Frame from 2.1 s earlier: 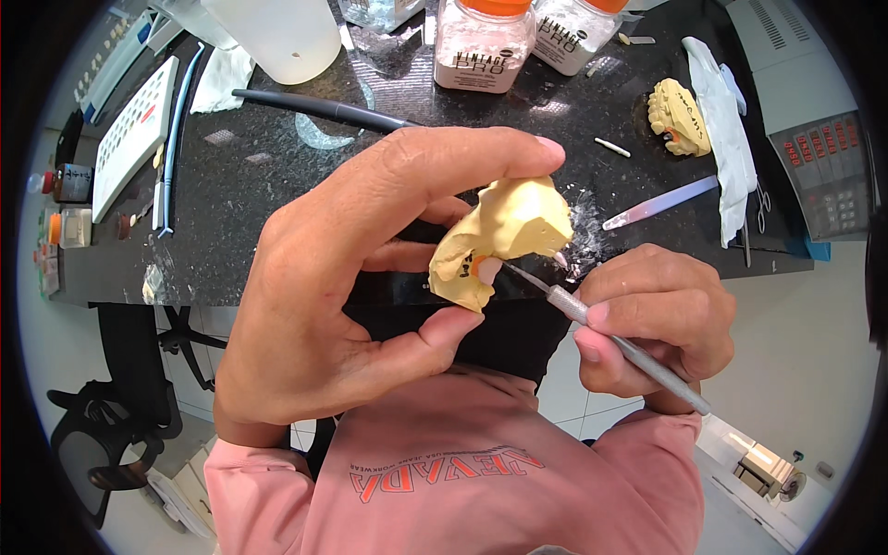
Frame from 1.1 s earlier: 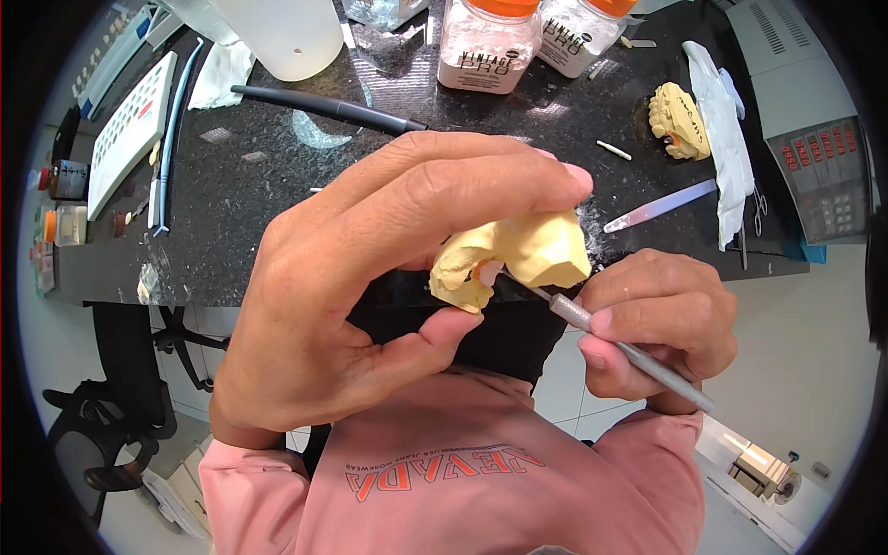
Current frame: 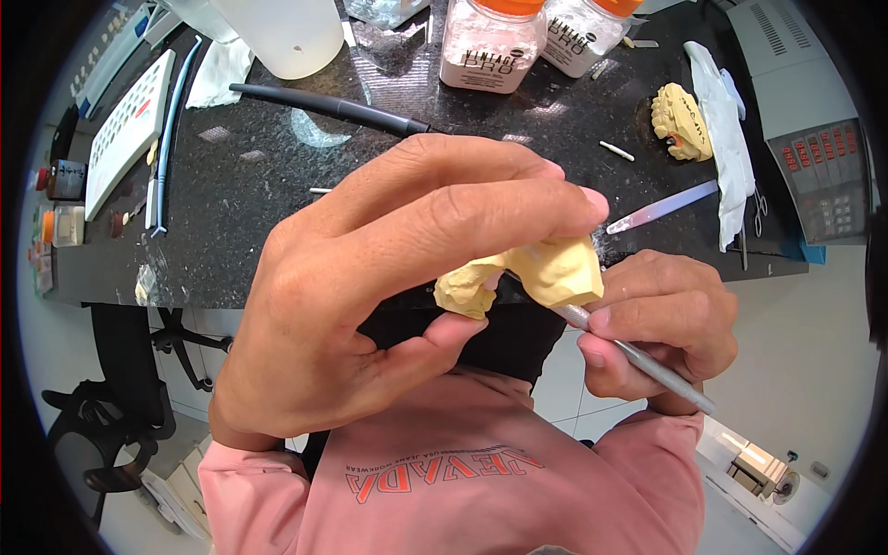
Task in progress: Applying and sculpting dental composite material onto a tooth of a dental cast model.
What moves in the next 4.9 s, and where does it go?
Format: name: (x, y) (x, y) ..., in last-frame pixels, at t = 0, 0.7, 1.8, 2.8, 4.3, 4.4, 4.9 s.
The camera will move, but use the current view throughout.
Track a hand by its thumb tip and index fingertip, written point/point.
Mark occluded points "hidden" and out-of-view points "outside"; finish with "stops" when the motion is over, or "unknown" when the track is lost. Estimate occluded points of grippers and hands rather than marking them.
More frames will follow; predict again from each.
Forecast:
yellow dental cast with crown tooth: (516, 268) (511, 250) (515, 211) (527, 225) stops
silver metal scalpel: (612, 340) (617, 348) (673, 334) (630, 332) stops
left hand: (477, 303)/(566, 204) (472, 310)/(553, 183) (478, 299)/(542, 110) (468, 299)/(576, 149) (461, 305)/(577, 144) (465, 309)/(577, 147) (472, 308)/(579, 156)
right hand: (565, 330)/(601, 316) (576, 349)/(613, 331) (644, 337)/(666, 295) (583, 335)/(626, 314) stops

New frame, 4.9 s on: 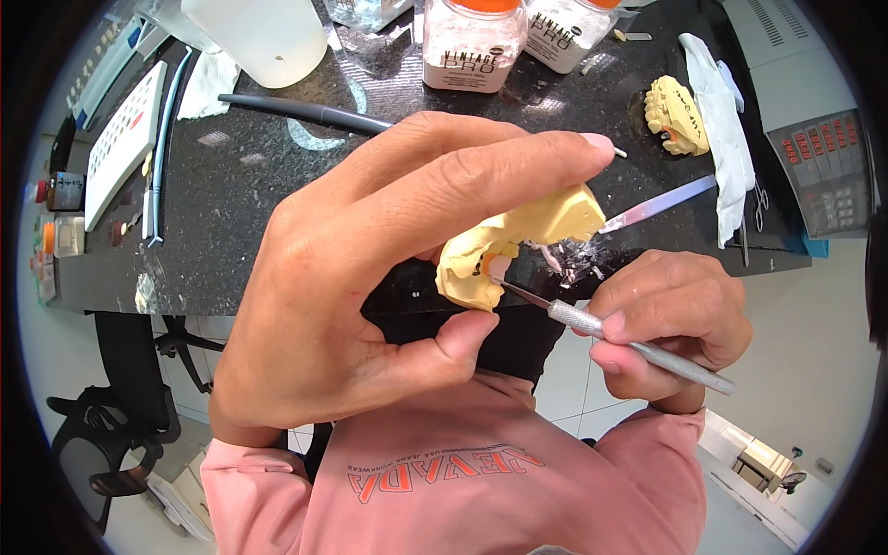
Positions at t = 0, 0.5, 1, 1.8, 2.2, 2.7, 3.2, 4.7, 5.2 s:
yellow dental cast with crown tooth: (511, 233) (512, 235) (512, 239) (502, 283) (529, 288) (525, 231) (535, 245) (531, 249) (506, 262)
silver metal scalpel: (616, 334) (616, 334) (621, 326) (668, 280) (719, 315) (649, 328) (638, 330) (640, 318) (686, 281)
left hand: (459, 313)/(564, 155) (462, 314)/(562, 159) (462, 311)/(563, 165) (475, 348)/(570, 189) (475, 343)/(592, 188) (490, 300)/(567, 154) (512, 309)/(570, 168) (521, 317)/(559, 173) (480, 325)/(568, 179)
right hand: (571, 343)/(614, 321) (571, 345)/(613, 319) (574, 337)/(613, 310) (632, 277)/(672, 260) (682, 312)/(720, 299) (605, 340)/(641, 309) (587, 349)/(628, 315) (589, 326)/(628, 300) (641, 283)/(683, 261)

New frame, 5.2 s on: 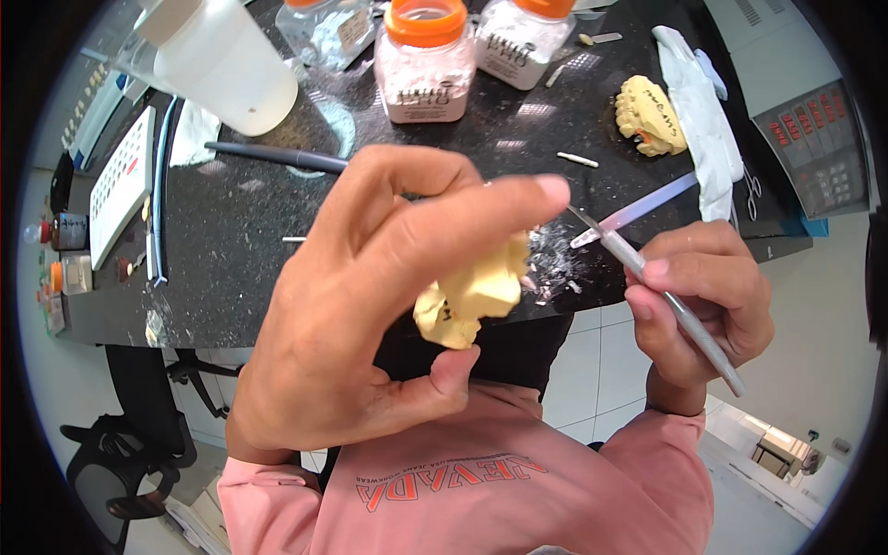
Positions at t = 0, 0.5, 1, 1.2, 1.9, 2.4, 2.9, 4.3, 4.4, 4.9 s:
yellow dental cast with crown tooth: (472, 289) (468, 261) (495, 286) (496, 287) (496, 287) (489, 272) (435, 249) (296, 230) (307, 244) (306, 213)
yellow opposing dental cast: (648, 117) (648, 117) (648, 117) (648, 117) (648, 117) (648, 117) (648, 117) (648, 117) (648, 117) (646, 86)
silver metal scalpel: (660, 289) (668, 328) (612, 342) (610, 342) (612, 338) (622, 331) (761, 292) (599, 126) stops
left hand: (457, 347)/(521, 204) (448, 332)/(493, 170) (469, 331)/(514, 208) (471, 331)/(515, 211) (478, 331)/(518, 211) (467, 329)/(506, 193) (454, 440)/(390, 103) (363, 329)/(254, 154) (371, 325)/(275, 167) (358, 279)/(332, 130)
right hand: (615, 294)/(655, 269) (641, 337)/(682, 311) (563, 349)/(597, 325) (559, 348)/(593, 324) (562, 344)/(592, 322) (573, 348)/(604, 322) (826, 331)/(741, 161) (694, 119)/(696, 105) (704, 129)/(697, 97) (665, 135)/(644, 48)

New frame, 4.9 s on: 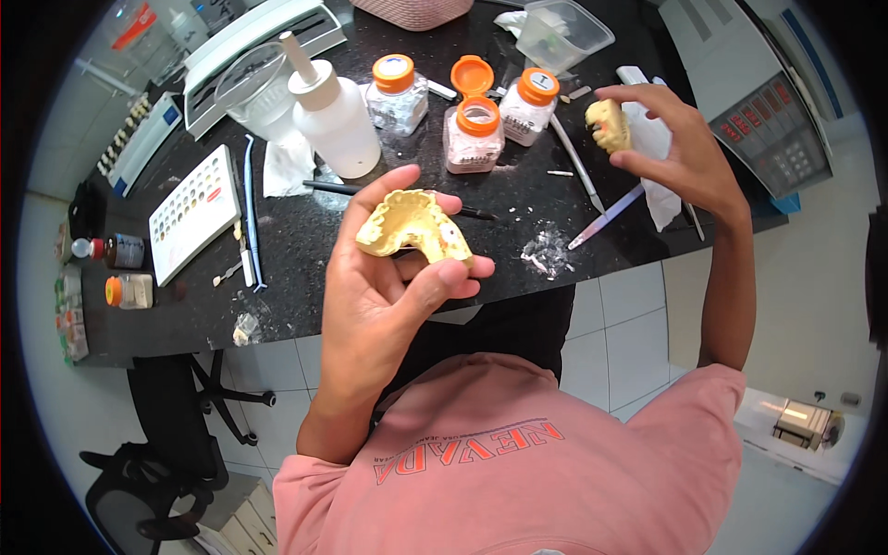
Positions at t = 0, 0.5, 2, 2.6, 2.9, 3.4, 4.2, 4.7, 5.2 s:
yellow dental cast with crown tooth: (413, 228) (452, 223) (453, 219) (465, 234) (467, 244) (466, 238) (470, 252) (454, 263) (486, 269)
yellow opposing dental cast: (608, 126) (649, 112) (518, 218) (522, 228) (530, 236) (529, 228) (533, 236) (508, 228) (480, 213)
left hand: (458, 259)/(416, 177) (402, 226)/(442, 183) (484, 281)/(404, 172) (496, 302)/(416, 178) (503, 313)/(415, 188) (511, 312)/(410, 179) (508, 318)/(417, 206) (488, 306)/(412, 229) (491, 286)/(463, 254)
right hand: (624, 158)/(605, 98) (682, 141)/(628, 72) (516, 287)/(532, 160) (518, 296)/(531, 172) (525, 311)/(538, 175) (523, 308)/(539, 172) (524, 307)/(551, 195) (501, 300)/(530, 210) (477, 304)/(519, 187)

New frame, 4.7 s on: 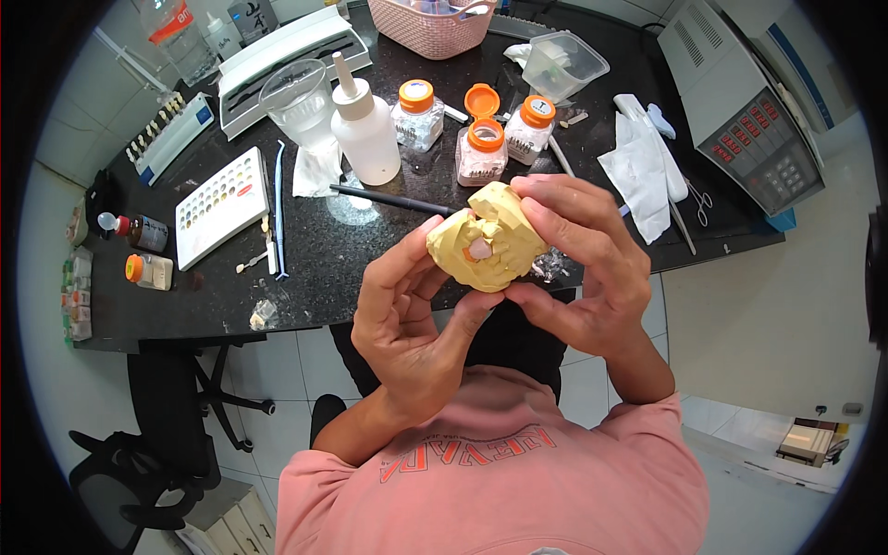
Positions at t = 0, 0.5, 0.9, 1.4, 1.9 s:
yellow dental cast with crown tooth: (463, 254) (490, 261) (511, 292) (492, 295) (470, 277)
yellow opposing dental cast: (509, 226) (486, 214) (497, 243) (486, 251) (463, 235)
left hand: (491, 296)/(429, 225) (494, 280)/(471, 240) (499, 316)/(447, 223) (482, 306)/(440, 222) (469, 299)/(416, 199)
right hand: (503, 290)/(526, 206) (481, 294)/(519, 192) (506, 318)/(530, 202) (488, 313)/(508, 209) (479, 298)/(497, 219)

